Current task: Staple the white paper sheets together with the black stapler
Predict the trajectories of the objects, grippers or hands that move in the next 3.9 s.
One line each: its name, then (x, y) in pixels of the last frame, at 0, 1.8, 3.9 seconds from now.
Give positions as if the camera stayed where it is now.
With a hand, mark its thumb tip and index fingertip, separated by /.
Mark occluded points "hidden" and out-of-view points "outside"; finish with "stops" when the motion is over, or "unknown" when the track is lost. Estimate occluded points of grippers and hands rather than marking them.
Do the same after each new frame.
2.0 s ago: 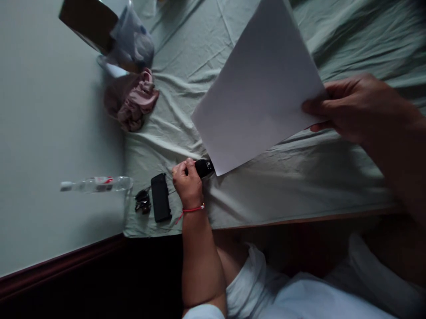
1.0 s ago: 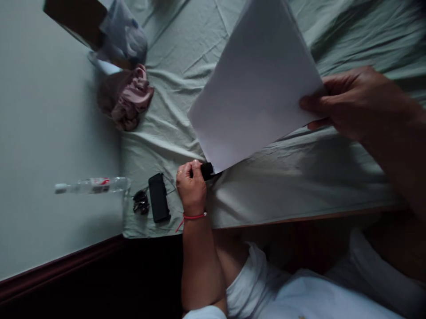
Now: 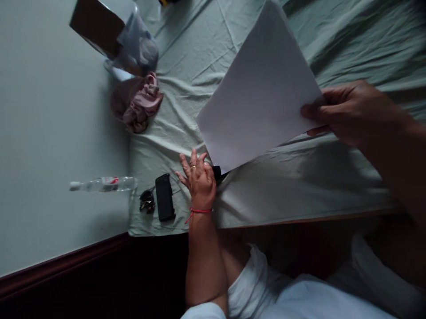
stack of white paper sheets: (260, 96) (247, 100) (261, 91)
black stapler: (212, 174) (178, 191) (178, 191)
left hand: (205, 164)/(208, 154) (212, 163)/(204, 156) (217, 157)/(213, 164)

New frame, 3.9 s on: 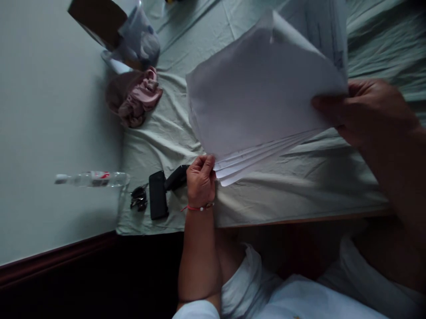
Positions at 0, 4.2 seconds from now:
stack of white paper sheets: (263, 93) (245, 131)
right hand: (319, 101)/(318, 96) (292, 132)/(296, 114)

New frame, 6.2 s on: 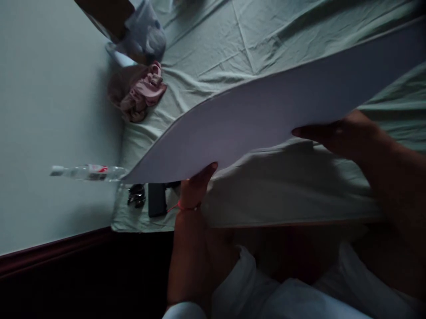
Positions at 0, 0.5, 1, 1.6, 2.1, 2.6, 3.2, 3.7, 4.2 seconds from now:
stack of white paper sheets: (256, 113) (252, 111) (244, 89) (248, 110) (264, 105) (282, 94) (268, 106) (265, 111) (264, 111)
black stapler: (174, 184) (174, 184) (174, 184) (174, 184) (174, 184) (186, 180) (197, 177) (199, 179) (205, 177)
right hand: (297, 133)/(300, 116) (308, 116)/(304, 113) (329, 97)/(328, 92) (310, 117)/(311, 115) (304, 123)/(306, 123) (311, 117)/(314, 116) (302, 128)/(303, 130) (296, 133)/(295, 134) (293, 132)/(294, 134)

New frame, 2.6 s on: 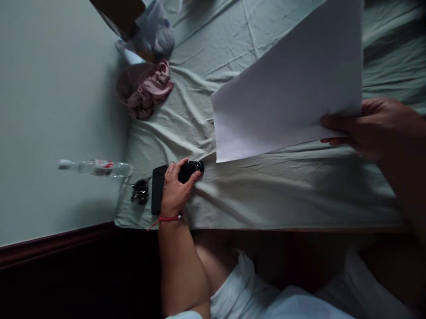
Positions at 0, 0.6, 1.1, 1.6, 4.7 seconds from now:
stack of white paper sheets: (293, 96) (278, 107) (275, 112) (274, 112) (299, 87)
black stapler: (194, 174) (202, 176) (204, 178) (210, 177) hidden
right hand: (323, 119)/(326, 119) (313, 130)/(313, 133) (306, 135)/(305, 136) (303, 135)/(304, 136) (352, 100)/(345, 94)

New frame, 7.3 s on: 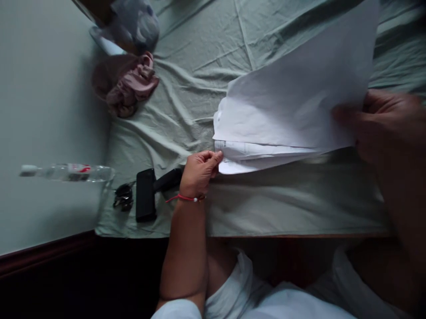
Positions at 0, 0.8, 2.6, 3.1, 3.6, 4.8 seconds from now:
stack of white paper sheets: (293, 106) (294, 107) (272, 112) (264, 119) (269, 125) (271, 88)
left hand: (230, 150)/(219, 164) (222, 143)/(219, 155) (214, 169)/(203, 156) (211, 168)/(202, 156) unknown
right hand: (338, 109)/(334, 98) (334, 115)/(330, 105) (315, 142)/(319, 117) (309, 142)/(312, 115) (308, 141)/(314, 115) (324, 139)/(324, 136)

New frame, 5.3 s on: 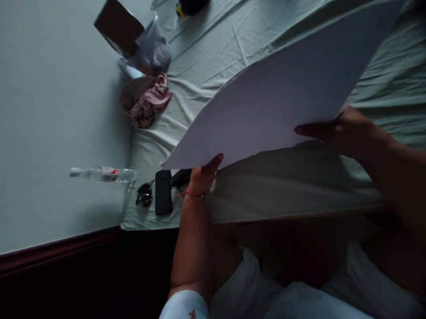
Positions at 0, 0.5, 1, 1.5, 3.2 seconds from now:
stack of white paper sheets: (266, 102) (255, 96) (264, 116) (258, 118) (262, 118)
black stapler: (180, 177) (180, 177) (194, 171) (202, 171) (206, 177)
left hand: (221, 156)/(216, 152) (212, 158)/(208, 166) (183, 157)/(190, 165) (191, 161)/(197, 168) (198, 162)/(202, 168)
right hand: (301, 132)/(301, 116) (295, 127)/(297, 121) (290, 132)/(291, 131) (287, 136)/(287, 133) (288, 138)/(287, 135)

